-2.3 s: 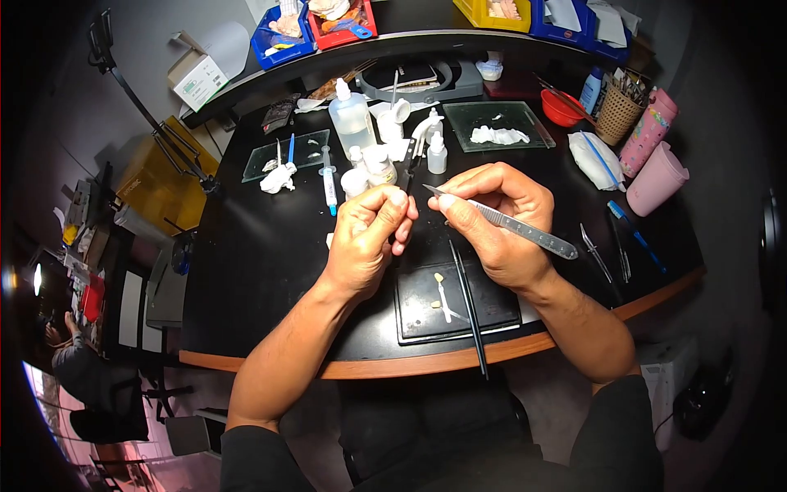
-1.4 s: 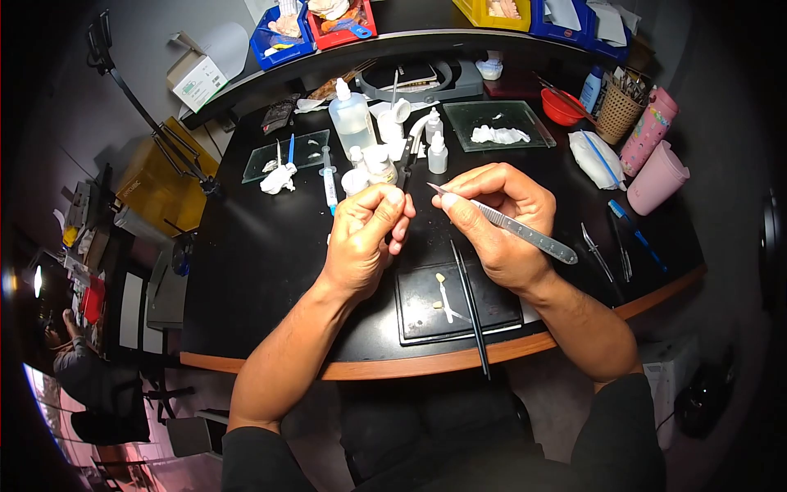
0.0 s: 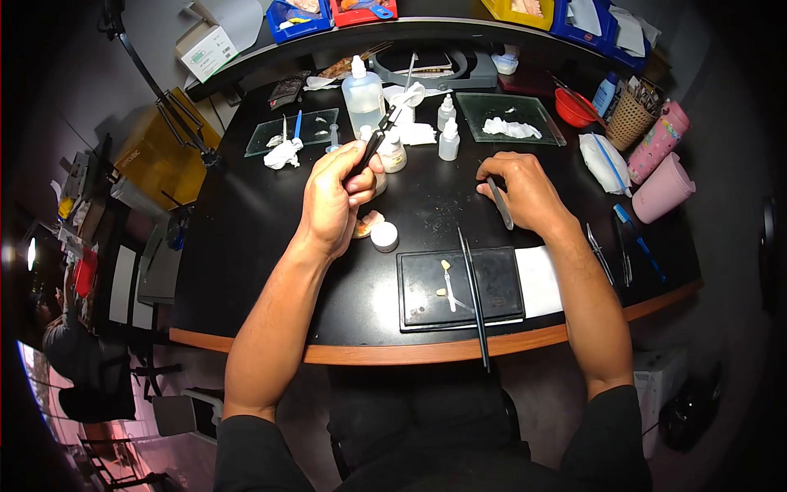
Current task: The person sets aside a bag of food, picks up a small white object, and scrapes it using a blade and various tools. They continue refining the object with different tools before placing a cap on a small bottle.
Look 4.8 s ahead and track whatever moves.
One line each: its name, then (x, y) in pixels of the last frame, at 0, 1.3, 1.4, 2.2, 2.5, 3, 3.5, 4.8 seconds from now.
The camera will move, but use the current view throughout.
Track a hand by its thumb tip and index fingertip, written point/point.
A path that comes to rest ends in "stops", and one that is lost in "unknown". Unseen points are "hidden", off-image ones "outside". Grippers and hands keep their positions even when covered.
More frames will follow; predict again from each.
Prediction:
steel scalpel: (499, 203) (485, 212) stops
black-handled brush with white tip: (373, 145) (477, 172) (493, 166) (513, 163) (510, 170) (504, 167) (500, 172) (498, 171)
left hand: (356, 140)/(378, 169) (385, 165)/(393, 173) (361, 149)/(368, 158) (332, 148)/(320, 172) (338, 151)/(326, 174) (356, 160)/(339, 181) (365, 163)/(348, 183) unknown
right hand: (483, 189)/(485, 179) (480, 154)/(460, 169) (499, 143)/(478, 162) (490, 176)/(504, 177) (488, 194)/(503, 188) (494, 176)/(498, 171) (491, 179)/(495, 168) (489, 177)/(492, 165)

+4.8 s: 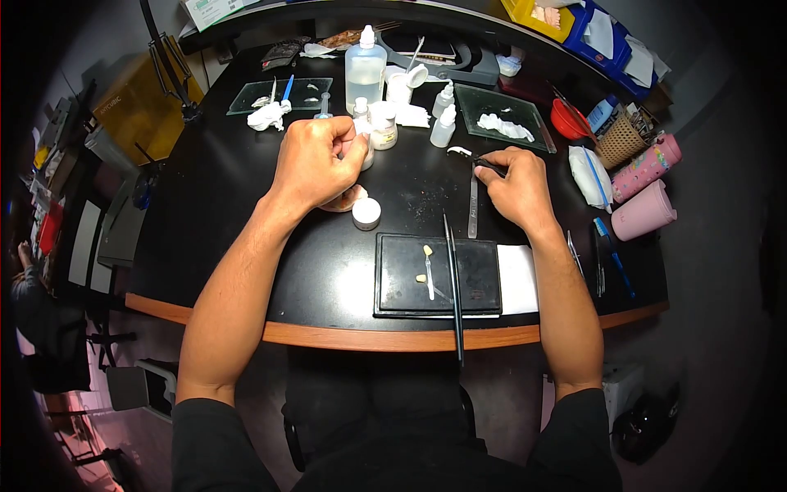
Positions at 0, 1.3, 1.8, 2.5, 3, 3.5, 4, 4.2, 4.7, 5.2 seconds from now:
black-handled brush with white tip: (489, 165) (483, 170) (477, 166) (476, 167) (474, 166) (468, 170) (474, 169) (473, 169) (486, 161) (497, 173)
right hand: (481, 170)/(485, 159) (475, 169)/(480, 167) (474, 164)/(479, 167) (472, 163)/(477, 168) (469, 163)/(476, 168) (466, 167)/(473, 170) (469, 168)/(477, 170) (468, 169)/(475, 171) (480, 160)/(488, 161) (491, 175)/(498, 178)

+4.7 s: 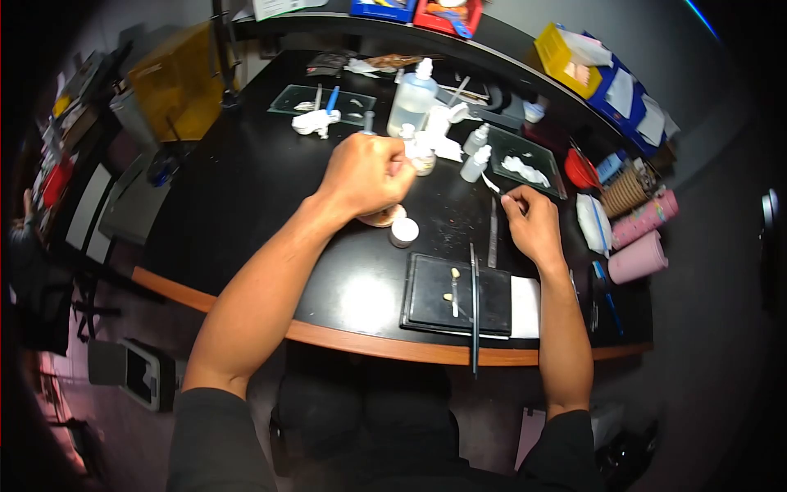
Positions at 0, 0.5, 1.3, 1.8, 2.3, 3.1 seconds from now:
right hand: (505, 198)/(511, 200) (511, 213)/(517, 216) (505, 215)/(510, 211) unknown

